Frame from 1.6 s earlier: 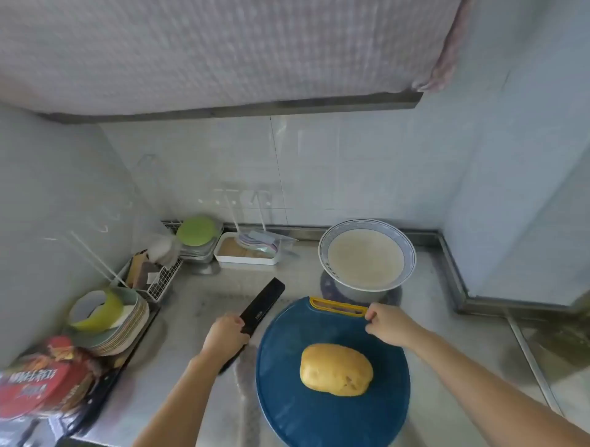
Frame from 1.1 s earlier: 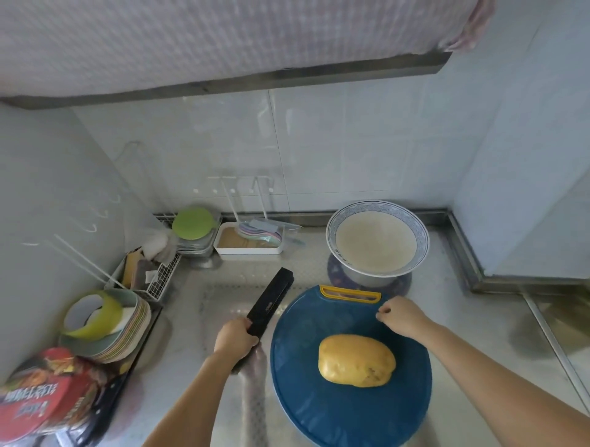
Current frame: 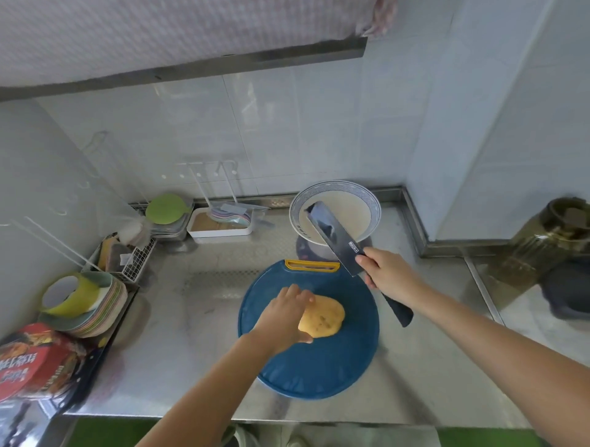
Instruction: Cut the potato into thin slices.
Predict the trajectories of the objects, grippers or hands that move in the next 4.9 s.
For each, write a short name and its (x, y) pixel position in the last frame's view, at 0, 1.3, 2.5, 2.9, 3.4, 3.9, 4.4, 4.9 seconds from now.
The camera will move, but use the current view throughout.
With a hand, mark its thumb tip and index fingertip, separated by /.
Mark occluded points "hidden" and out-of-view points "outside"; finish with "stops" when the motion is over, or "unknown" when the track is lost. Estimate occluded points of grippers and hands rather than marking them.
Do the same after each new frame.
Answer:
black kitchen knife: (350, 255) (325, 300) (327, 302) (326, 301) (319, 297) (319, 302) (321, 293) (326, 312)
large yellow potato: (316, 316) (301, 322) stops
right hand: (359, 257)/(369, 273) (340, 306)/(341, 315) (338, 309)/(341, 317) (337, 308)/(338, 311) (329, 303)/(333, 309) (325, 309)/(332, 321) (333, 300)/(332, 307) (339, 318)/(348, 335)

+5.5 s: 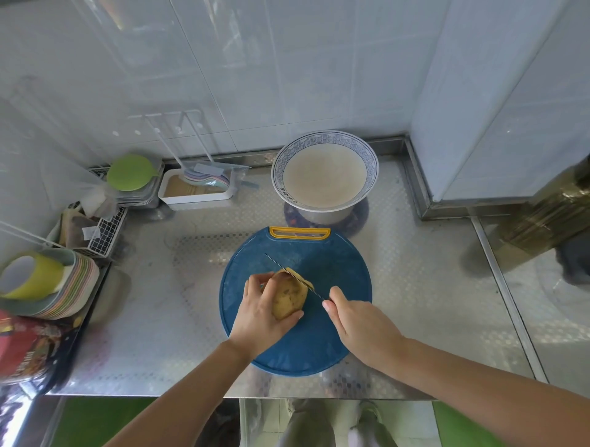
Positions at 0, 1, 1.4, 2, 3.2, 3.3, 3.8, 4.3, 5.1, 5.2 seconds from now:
black kitchen knife: (313, 290) (309, 276) (306, 272) (300, 269) (310, 275) (311, 278) stops
left hand: (302, 313)/(287, 274) (305, 303)/(293, 264) (303, 300)/(292, 262) (304, 298)/(293, 260) (301, 306)/(288, 269) (301, 306)/(289, 270) (301, 305)/(290, 268) stops
right hand: (327, 305)/(330, 301) (320, 283)/(325, 291) (316, 279)/(324, 291) (308, 274)/(316, 286) (323, 276)/(333, 296) (324, 278)/(333, 299) (322, 285)/(328, 297) (320, 287)/(325, 298) (320, 281)/(324, 296) (319, 281)/(323, 296)

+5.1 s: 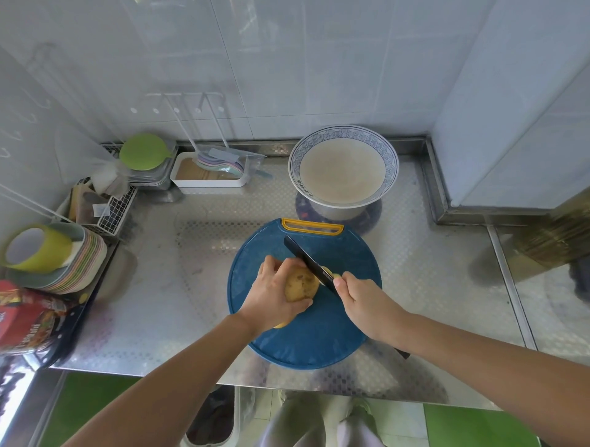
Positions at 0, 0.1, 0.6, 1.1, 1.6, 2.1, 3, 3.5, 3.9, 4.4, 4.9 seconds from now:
black kitchen knife: (324, 277) (323, 276) (313, 271) (318, 279) (319, 280) (318, 281) (318, 274) (329, 275) (337, 266) (357, 278) (360, 276)
large yellow potato: (296, 289) (295, 289) (295, 289) (295, 290) (296, 290) (295, 288) (293, 289) (293, 289) (297, 296) (293, 306) (293, 306)
oval potato slice: hidden hidden hidden hidden hidden hidden (316, 262) (327, 262) (333, 259) (335, 266) (305, 228)
left hand: (312, 299)/(304, 260) (313, 297)/(303, 259) (313, 298)/(306, 259) (311, 299)/(304, 260) (312, 300)/(306, 261) (312, 297)/(306, 260) (310, 299)/(301, 260) (312, 298)/(300, 260) (318, 299)/(302, 246) (349, 271)/(346, 260) (287, 227)/(298, 220)
right hand: (334, 278)/(337, 293) (333, 277)/(336, 293) (322, 272)/(328, 292) (329, 287)/(341, 319) (329, 286)/(347, 319) (327, 288)/(343, 322) (329, 277)/(344, 314) (344, 278)/(363, 315) (352, 279)/(374, 297) (353, 286)/(381, 287) (375, 288)/(403, 307)

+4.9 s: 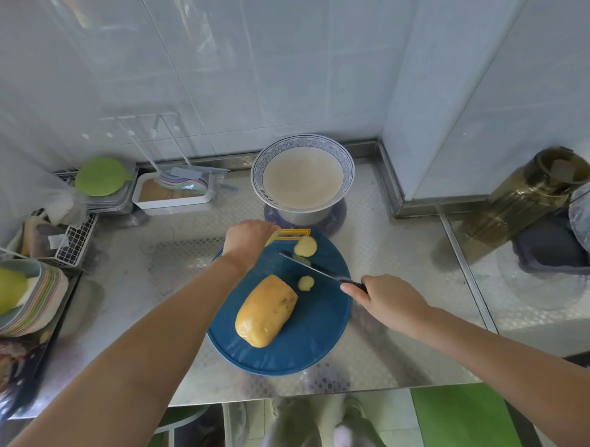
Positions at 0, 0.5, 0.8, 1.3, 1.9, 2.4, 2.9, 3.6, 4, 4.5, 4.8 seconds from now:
black kitchen knife: (327, 275) (336, 265) (313, 282) (296, 295) (298, 290) (297, 286) (290, 281) (285, 278) (276, 273) (277, 275) (290, 287)
large yellow potato: (265, 311) (265, 311) (272, 303) (263, 306) (267, 303) (269, 301) stops
oval potato slice: (273, 236) (282, 258) stops
left hand: (255, 237)/(265, 229) (284, 255)/(282, 245) (288, 324)/(280, 283) (282, 313)/(263, 280) (285, 312)/(272, 279) (285, 308)/(272, 275) (283, 309)/(271, 272) stops
right hand: (342, 284)/(370, 299) (347, 281)/(364, 307) (332, 296)/(348, 318) (317, 314)/(331, 320) (317, 303)/(335, 325) (316, 294)/(342, 318) (306, 284)/(335, 306) (298, 284)/(327, 305) (286, 280)/(310, 299) (287, 282)/(311, 303) (305, 295)/(329, 315)

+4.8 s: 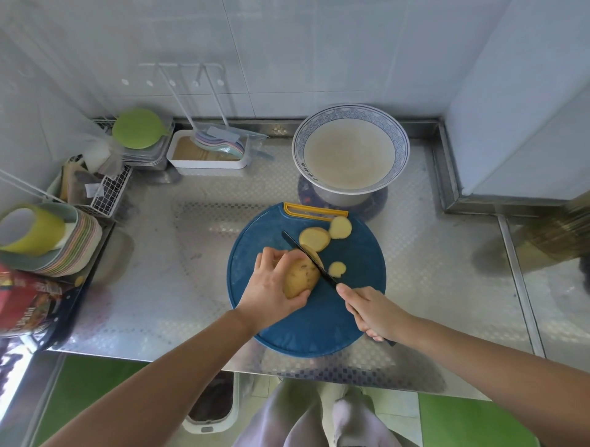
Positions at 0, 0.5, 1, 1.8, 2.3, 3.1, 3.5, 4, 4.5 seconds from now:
right hand: (338, 284)/(361, 308) (330, 283)/(352, 307) (343, 277)/(364, 312) (348, 300)/(365, 329) (345, 294)/(367, 325) (349, 296)/(373, 324) (350, 296)/(373, 327) (342, 279)/(374, 308) (334, 276)/(363, 303)

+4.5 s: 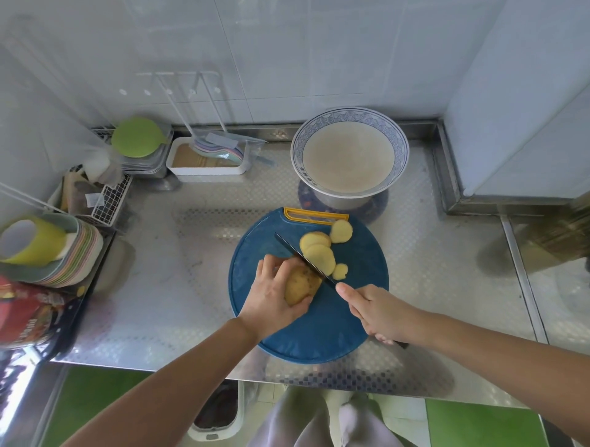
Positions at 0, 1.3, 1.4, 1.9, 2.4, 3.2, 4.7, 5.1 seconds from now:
black kitchen knife: (320, 273) (319, 276) (316, 274) (321, 272) (331, 274) (322, 288) (320, 276) (319, 278)
right hand: (335, 281)/(365, 309) (335, 287)/(359, 311) (329, 282)/(356, 306) (333, 272)/(350, 306) (349, 282)/(374, 317) (346, 306)/(377, 332) (333, 279)/(359, 314) (331, 282)/(360, 316)

